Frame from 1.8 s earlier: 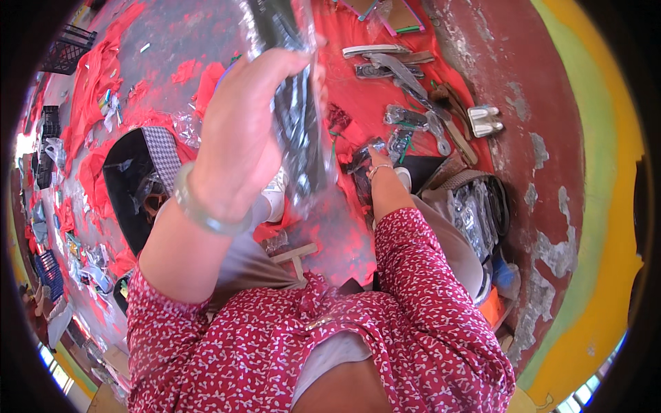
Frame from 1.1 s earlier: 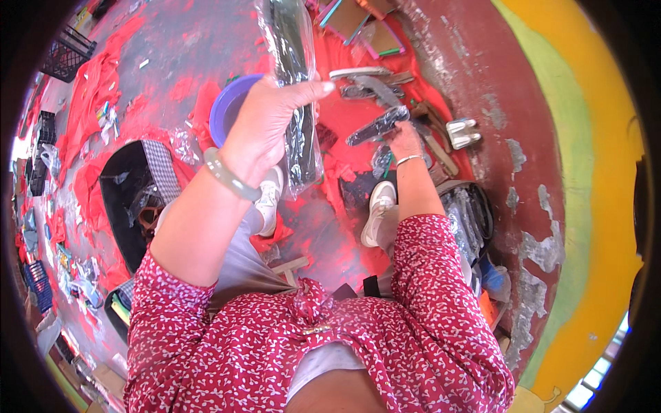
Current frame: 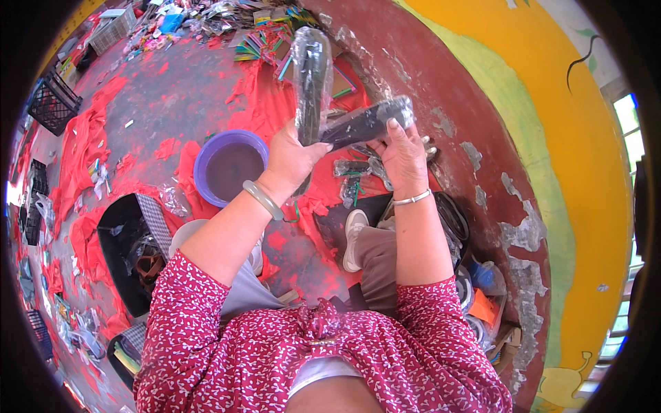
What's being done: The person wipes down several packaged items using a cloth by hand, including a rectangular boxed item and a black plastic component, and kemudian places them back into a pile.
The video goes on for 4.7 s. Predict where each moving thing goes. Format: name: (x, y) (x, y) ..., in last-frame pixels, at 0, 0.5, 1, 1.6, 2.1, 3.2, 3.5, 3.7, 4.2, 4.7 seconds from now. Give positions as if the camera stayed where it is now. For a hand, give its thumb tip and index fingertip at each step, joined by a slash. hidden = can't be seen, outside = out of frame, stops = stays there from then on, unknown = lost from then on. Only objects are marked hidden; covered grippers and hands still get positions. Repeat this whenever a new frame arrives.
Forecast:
long dark item in clear plastic wrap: (309, 112) (312, 137) (321, 138) (323, 135) (314, 133) (302, 129) (302, 125) (294, 120) stops
short black bundle in clear plastic bag: (364, 125) (358, 152) (340, 163) (343, 170) (334, 173) (324, 163) (325, 164) (324, 149) (325, 128) (334, 132)
left hand: (331, 148)/(326, 120) (335, 145)/(333, 122) (343, 159)/(348, 135) (333, 170)/(347, 139) (314, 176)/(335, 145) (313, 161)/(323, 134) (317, 157)/(322, 141) (316, 147)/(318, 130) (318, 138)/(324, 121) (318, 134)/(321, 117)
right hand: (390, 121)/(389, 109) (384, 126)/(382, 122) (369, 128)/(365, 130) (383, 128)/(372, 125) (413, 119)/(404, 128) (383, 152)/(368, 144) (386, 143)/(378, 136) (398, 129)/(399, 118) (336, 135)/(340, 126) (332, 144)/(334, 125)

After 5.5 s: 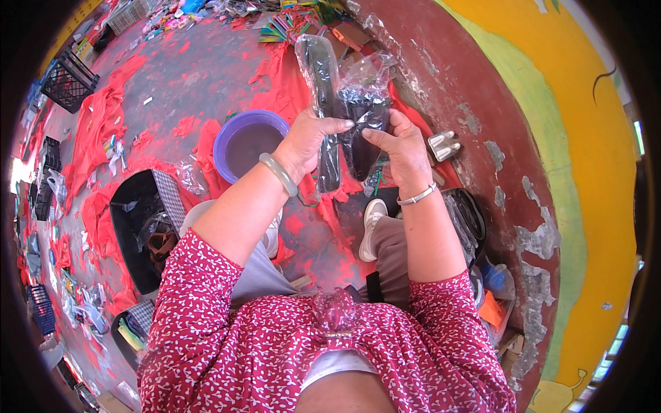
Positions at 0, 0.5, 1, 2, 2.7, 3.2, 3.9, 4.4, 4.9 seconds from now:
long dark item in clear plastic wrap: (325, 109) (302, 105) (288, 102) (330, 168) (339, 196) stops
short black bundle in clear plastic bag: (364, 119) (352, 107) (346, 120) (452, 94) (387, 93) (355, 97) (375, 116) (361, 152) (385, 86)
gray cloth: hidden hidden hidden (415, 222) (415, 222) (415, 222) (441, 210) (368, 105) (357, 113)
left hand: (351, 121)/(354, 107) (319, 83)/(324, 83) (297, 78)/(301, 75) (348, 159)/(356, 142) (389, 102)/(397, 105) (357, 103)/(359, 104) (376, 149)/(382, 133) (379, 129)/(387, 109) (377, 132)/(382, 116)
right hand: (366, 132)/(369, 112) (363, 140)/(358, 128) (368, 159)/(361, 133) (448, 111)/(443, 107) (397, 117)/(384, 128) (511, 247)/(506, 242) (470, 209)/(467, 211) (402, 110)/(399, 87) (366, 106)/(367, 101)

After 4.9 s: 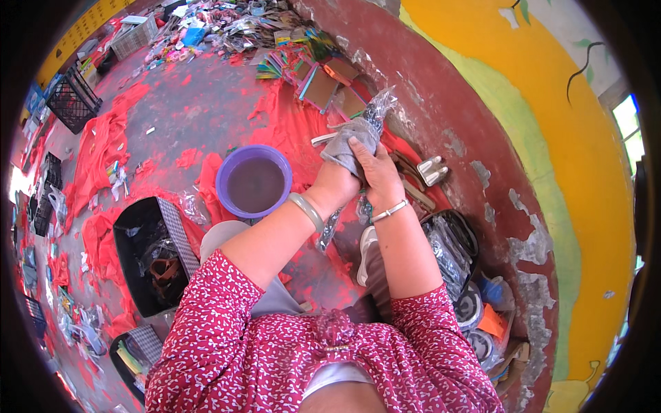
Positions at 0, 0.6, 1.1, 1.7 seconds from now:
short black bundle in clear plastic bag: (372, 119) (387, 182) (382, 172) (374, 176)
gray cloth: (349, 145) (405, 135) (403, 133) (395, 141)
left hand: (367, 160)/(371, 145) (381, 200)/(391, 175) (375, 195)/(383, 169) (365, 198)/(372, 177)
right hand: (356, 137)/(357, 133) (419, 134)/(423, 121) (439, 135)/(417, 122) (398, 134)/(399, 128)

